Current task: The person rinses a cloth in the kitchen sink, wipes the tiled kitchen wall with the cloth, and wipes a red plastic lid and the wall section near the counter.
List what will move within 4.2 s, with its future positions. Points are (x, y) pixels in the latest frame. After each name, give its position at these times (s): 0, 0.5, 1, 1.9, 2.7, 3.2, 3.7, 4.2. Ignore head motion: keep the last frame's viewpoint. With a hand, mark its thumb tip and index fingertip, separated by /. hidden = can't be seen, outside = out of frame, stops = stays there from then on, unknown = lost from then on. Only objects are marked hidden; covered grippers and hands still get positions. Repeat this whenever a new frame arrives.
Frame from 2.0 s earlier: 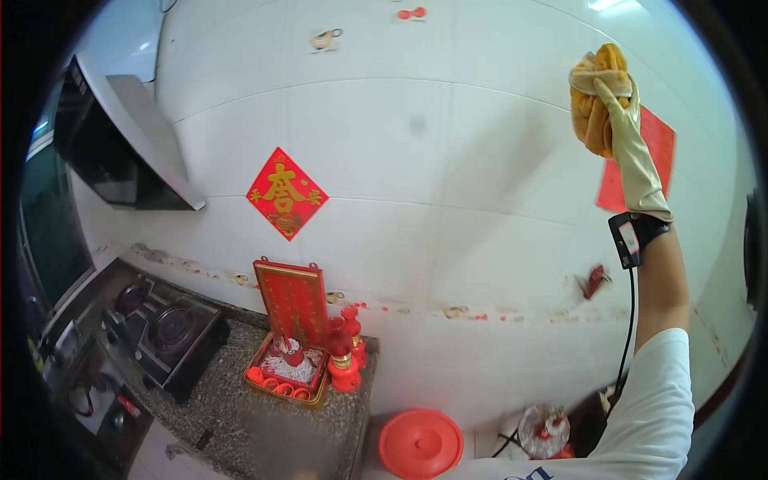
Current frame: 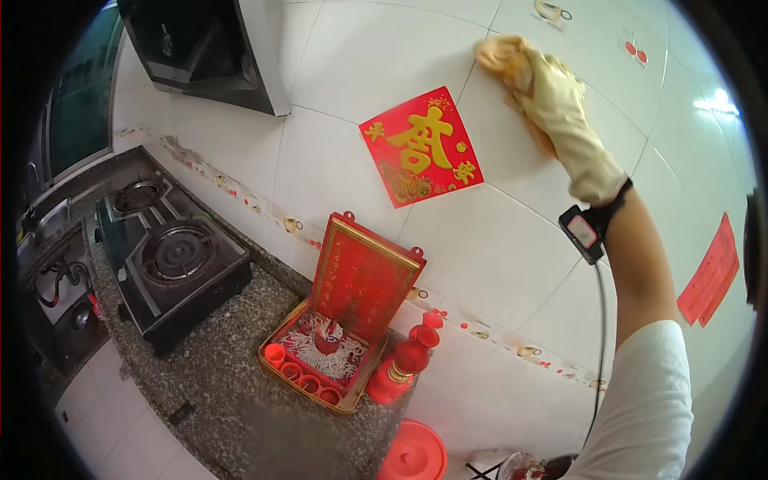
yellow cloth: hidden hidden (493, 78) (459, 287) (480, 302) (465, 334) (464, 371) (488, 320)

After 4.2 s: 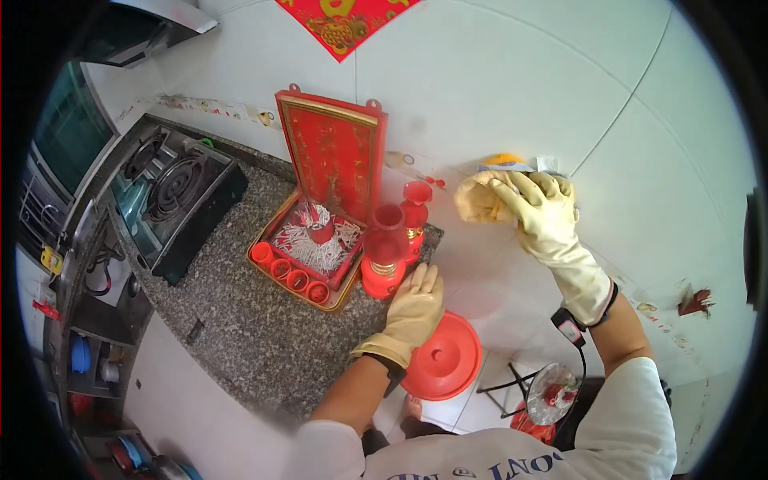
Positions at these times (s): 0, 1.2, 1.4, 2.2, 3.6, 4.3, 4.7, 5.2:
yellow cloth: (492, 192) (435, 126) (441, 112) (526, 220) (711, 280) (653, 287) (597, 253) (546, 208)
left hand: (442, 307)/(442, 275) (421, 277)/(421, 252) (417, 275)/(417, 248) (428, 283)/(423, 249) (440, 296)/(434, 253) stops
right hand: (526, 203)/(503, 177) (440, 135)/(425, 114) (434, 133)/(419, 113) (547, 243)/(530, 219) (694, 275)/(706, 268) (621, 274)/(639, 279) (575, 267)/(594, 253) (523, 229)/(523, 211)

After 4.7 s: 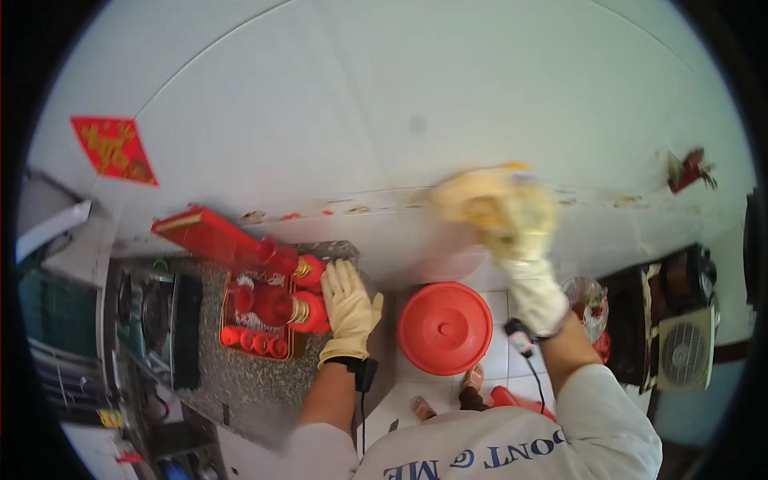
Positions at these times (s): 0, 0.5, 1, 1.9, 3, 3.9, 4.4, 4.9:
yellow cloth: (480, 198) (387, 190) (413, 243) (493, 318) (461, 349) (310, 411) stops
white cloth: hidden hidden hidden (265, 434) (265, 434) (244, 428) (184, 466) outside
left hand: (377, 295)/(346, 262) (375, 295)/(343, 264) (372, 292)/(341, 261) (438, 347)/(425, 336) (402, 444)/(405, 442) (258, 448)/(255, 443) (136, 456)/(129, 441) outside/(155, 468)
right hand: (485, 213)/(494, 188) (386, 213)/(363, 201) (387, 258)/(368, 252) (496, 303)/(489, 300) (460, 342)/(450, 341) (327, 432)/(308, 402) (350, 444)/(348, 396) (348, 468)/(331, 420)

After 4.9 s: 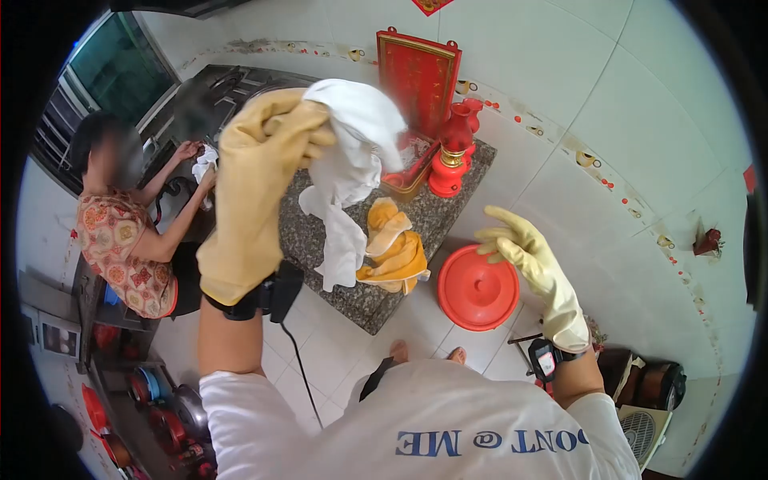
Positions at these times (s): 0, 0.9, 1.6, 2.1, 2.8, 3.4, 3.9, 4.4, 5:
white cloth: (348, 162) (583, 333) (596, 299) (507, 280) (499, 270) (584, 262) (620, 269) (637, 282) (642, 277)
round red plastic lid: (479, 287) (479, 287) (479, 287) (478, 283) (492, 278) (564, 302) (609, 316) (619, 330) (617, 317)
left hand: (319, 109)/(319, 102) (457, 331)/(463, 306) (479, 336)/(460, 344) (446, 282)/(442, 287) (486, 289)/(484, 281) (566, 305)/(571, 290) (609, 309)/(617, 292) (626, 315)/(633, 296) (619, 296)/(613, 291)
right hand: (500, 243)/(486, 212) (634, 322)/(616, 291) (620, 277)/(603, 274) (519, 284)/(519, 278) (497, 288)/(504, 273) (583, 270)/(591, 263) (627, 273)/(629, 261) (645, 287)/(652, 265) (653, 288)/(663, 265)

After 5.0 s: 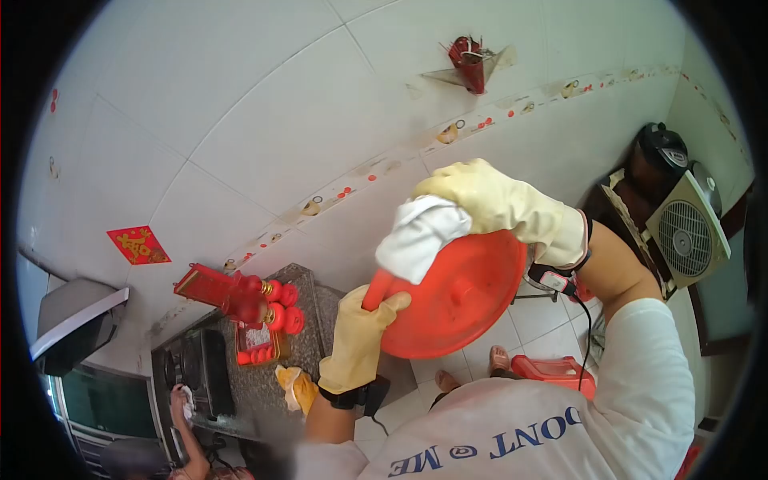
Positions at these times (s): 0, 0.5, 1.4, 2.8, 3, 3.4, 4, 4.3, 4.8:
white cloth: (420, 235) (413, 201) (389, 214) (455, 192) (430, 192) (449, 162) (475, 196) (389, 252) (393, 234)
round red plastic lid: (454, 286) (427, 266) (405, 266) (402, 296) (403, 286) (403, 265) (421, 278) (415, 277) (391, 303)
left hand: (400, 298)/(399, 294) (377, 284)/(378, 264) (370, 274)/(369, 262) (355, 319)/(355, 309) (356, 308)/(357, 287) (342, 292)/(344, 271) (395, 307)/(393, 290) (401, 299)/(394, 280) (392, 316)/(385, 300)
right hand: (442, 226)/(417, 200) (439, 199)/(418, 173) (417, 207)/(389, 180) (453, 216)/(442, 173) (437, 211)/(426, 169) (449, 180)/(441, 147) (478, 192)/(468, 192) (391, 277)/(389, 254) (382, 245)/(385, 243)

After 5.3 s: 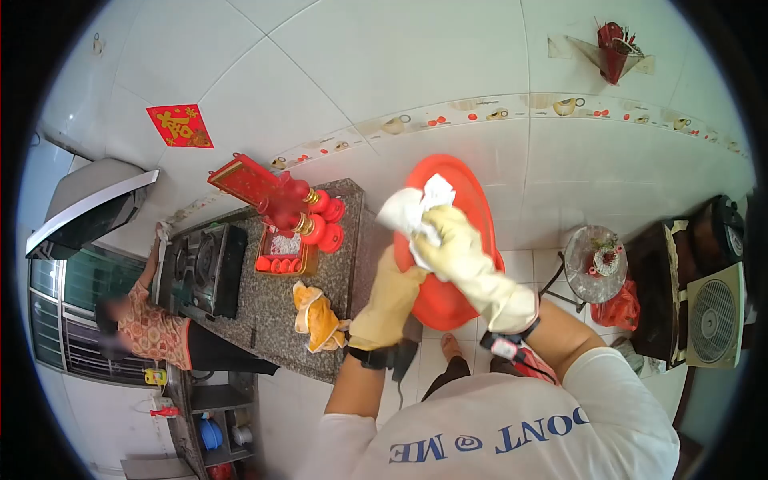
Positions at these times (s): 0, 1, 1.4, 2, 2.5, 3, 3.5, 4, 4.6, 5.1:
yellow cloth: (319, 319) (319, 319) (319, 319) (319, 319) (311, 320) (350, 311) (488, 278) (495, 270) (475, 259) (439, 259)
white cloth: (415, 209) (454, 170) (501, 186) (351, 260) (297, 326) (297, 326) (297, 326) (297, 326) (297, 326) hidden
round red plastic lid: (445, 242) (450, 267) (426, 287) (435, 313) (422, 287) (434, 282) (445, 278) (455, 273) stops
left hand: (433, 264)/(429, 239) (426, 292)/(420, 263) (399, 294)/(394, 277) (412, 302)/(412, 298) (409, 324)/(414, 322) (419, 311)/(426, 308) (421, 289)/(423, 294) (426, 287)/(422, 292) (428, 293)/(416, 288) (426, 294)/(417, 289)
right hand: (418, 236)/(425, 217) (456, 186)/(463, 152) (527, 157)/(516, 155) (330, 251)/(328, 246) (322, 343)/(291, 307) (348, 307)/(343, 284) (489, 273)/(495, 255) (498, 266)/(499, 254) (477, 268)/(469, 245) (429, 265)/(433, 261)

